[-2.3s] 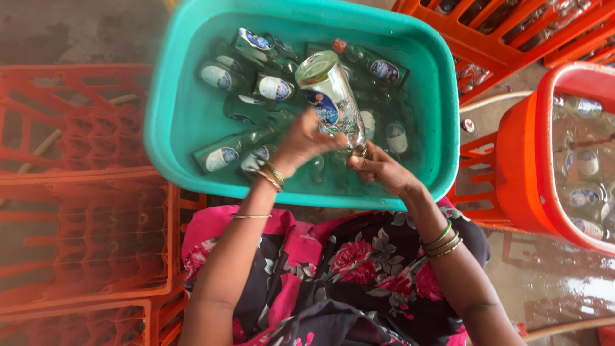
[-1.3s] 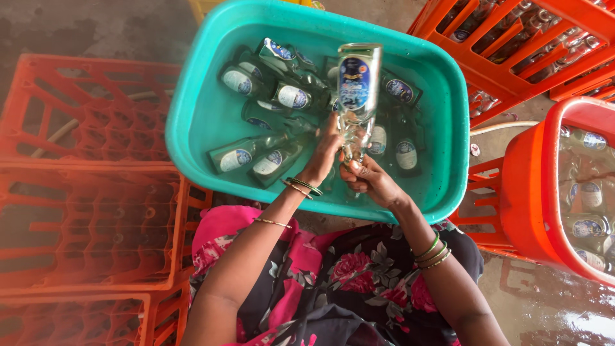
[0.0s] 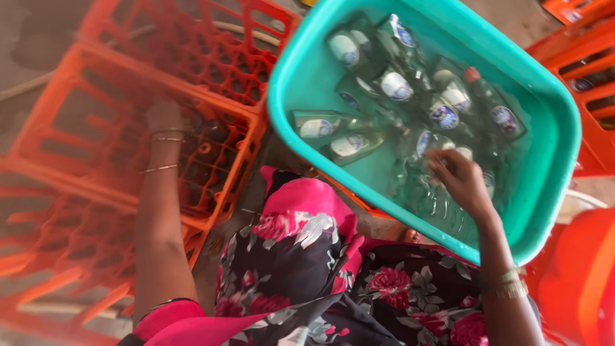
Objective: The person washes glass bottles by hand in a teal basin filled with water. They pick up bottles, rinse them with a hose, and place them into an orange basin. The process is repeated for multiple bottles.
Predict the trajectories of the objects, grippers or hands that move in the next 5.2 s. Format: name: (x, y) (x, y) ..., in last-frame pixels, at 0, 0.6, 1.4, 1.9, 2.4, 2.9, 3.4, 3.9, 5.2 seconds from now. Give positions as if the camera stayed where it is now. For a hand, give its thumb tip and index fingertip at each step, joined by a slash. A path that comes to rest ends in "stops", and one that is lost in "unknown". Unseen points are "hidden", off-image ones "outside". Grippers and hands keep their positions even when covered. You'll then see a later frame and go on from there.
dirty glass bottle with blue label: (357, 145) (353, 144) (476, 129) (516, 171) (560, 198) (572, 209) (575, 213) (569, 212) (564, 205)
left hand: (189, 106)/(180, 108) (207, 114)/(194, 110) (414, 94)/(408, 94) (430, 127)/(421, 133) (487, 146)/(466, 148) (530, 153)/(494, 145) (544, 163)/(511, 146) (539, 176)/(514, 146) (539, 145)/(507, 142)
right hand: (431, 164)/(427, 154) (368, 143)/(356, 122) (488, 122)/(492, 99) (547, 180)/(547, 157) (570, 202)/(543, 191) (548, 201)/(533, 196) (534, 187)/(515, 179) (529, 185)/(510, 177) (513, 177)/(504, 185)

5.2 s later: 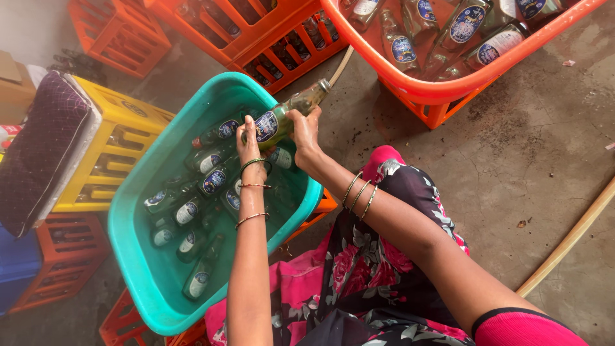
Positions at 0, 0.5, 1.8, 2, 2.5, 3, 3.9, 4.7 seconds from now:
left hand: (245, 113)/(254, 121) (252, 111)/(256, 116) (251, 108)/(253, 112) (250, 110)/(253, 113) (251, 114)/(253, 115) (261, 118)/(255, 116) (262, 115)/(254, 113) (262, 113)/(255, 111)
right hand: (289, 114)/(311, 104) (294, 113)/(318, 101) (286, 117)/(299, 112) stops

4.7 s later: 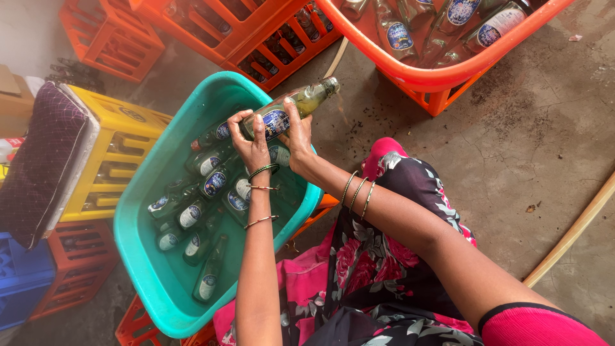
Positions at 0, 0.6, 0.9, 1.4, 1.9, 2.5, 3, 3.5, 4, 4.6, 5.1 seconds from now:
left hand: (258, 112)/(250, 111) (261, 111)/(250, 110) (264, 111)/(252, 110) (264, 111)/(251, 110) (264, 111)/(252, 110) (264, 112)/(252, 111) (264, 111)/(252, 111) (263, 108)/(248, 106) (255, 115)/(244, 115) (253, 124)/(249, 118) (253, 119)/(252, 119)
right hand: (288, 104)/(299, 107) (289, 102)/(299, 107) (290, 102)/(301, 107) (290, 102)/(301, 107) (290, 102)/(301, 107) (290, 102)/(302, 108) (289, 101)/(301, 108) (292, 97)/(283, 108) (285, 103)/(286, 111) (277, 110)/(308, 110) (279, 114)/(300, 112)

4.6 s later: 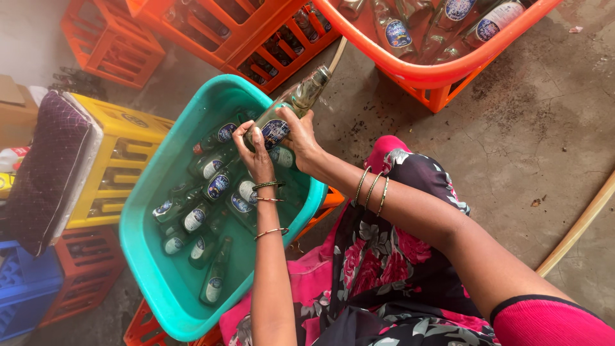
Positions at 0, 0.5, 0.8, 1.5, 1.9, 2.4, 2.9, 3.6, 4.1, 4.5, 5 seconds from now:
dirty glass bottle with blue label: (287, 111) (289, 113) (289, 111) (289, 108) (285, 108) (291, 106) (285, 115) (289, 115) (294, 111) (296, 107) (295, 100)
left hand: (254, 125)/(251, 120) (254, 121)/(253, 121) (254, 123)/(254, 122) (249, 114)/(254, 113) (245, 121)/(259, 114) (246, 110)/(258, 114) (239, 112)/(255, 119) (256, 123)/(254, 123) (260, 113)/(257, 114) (263, 105)/(255, 110) (273, 95)/(249, 97)
right hand: (278, 112)/(308, 110) (280, 115)/(300, 113) (279, 114)/(300, 112) (277, 108)/(301, 106) (269, 122)/(298, 100) (277, 111)/(298, 106) (275, 115)/(293, 106) (278, 106)/(285, 111) (284, 101)/(284, 111) (288, 95)/(287, 100) (295, 86)/(278, 101)

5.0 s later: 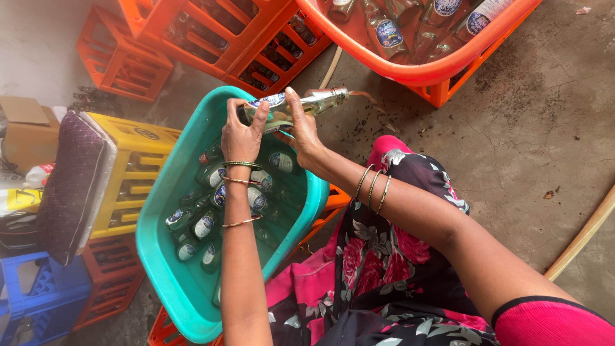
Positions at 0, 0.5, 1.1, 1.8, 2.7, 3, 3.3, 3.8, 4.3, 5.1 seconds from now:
dirty glass bottle with blue label: (292, 107) (291, 101) (274, 121) (297, 200) (325, 196) (324, 197) (324, 197) (323, 196) (324, 196) (286, 181)
left hand: (268, 104)/(247, 106) (287, 97)/(248, 92) (259, 125)/(233, 128) (298, 225)/(280, 205) (319, 223)/(299, 203) (320, 224)/(299, 204) (320, 224)/(300, 205) (320, 223)/(300, 206) (319, 224)/(300, 207) (312, 196)/(284, 178)
right hand: (290, 93)/(277, 108) (304, 87)/(281, 102) (276, 105)/(262, 122) (312, 182)/(302, 167) (346, 167)/(333, 159) (346, 169)/(333, 161) (346, 168)/(333, 162) (347, 170)/(333, 162) (348, 170)/(334, 162) (264, 170)/(258, 159)

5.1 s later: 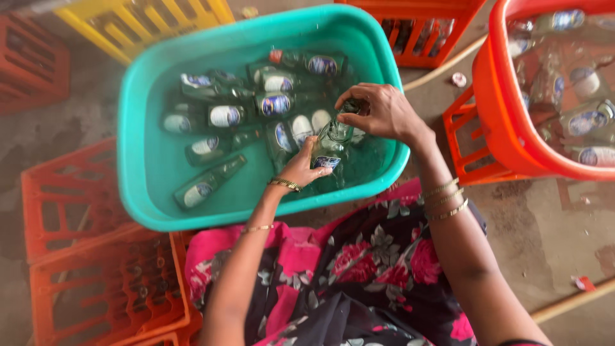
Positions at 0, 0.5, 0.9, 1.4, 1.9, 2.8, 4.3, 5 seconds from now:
dirty glass bottle with blue label: (333, 142) (336, 101) (384, 96) (405, 90) (404, 97) (404, 86) (398, 87) (396, 78)
left hand: (332, 171)/(320, 137) (298, 115)/(298, 107) (348, 78)/(342, 92) (367, 78)/(364, 89) (369, 83)/(369, 96) (378, 58)/(367, 66) (368, 59)/(360, 69) (387, 47)/(366, 48)
right hand: (343, 118)/(343, 104) (372, 70)/(385, 74) (436, 65)/(438, 81) (463, 71)/(458, 87) (460, 72)/(462, 97) (465, 64)/(462, 86) (523, 48)/(517, 58) (520, 48)/(514, 54)

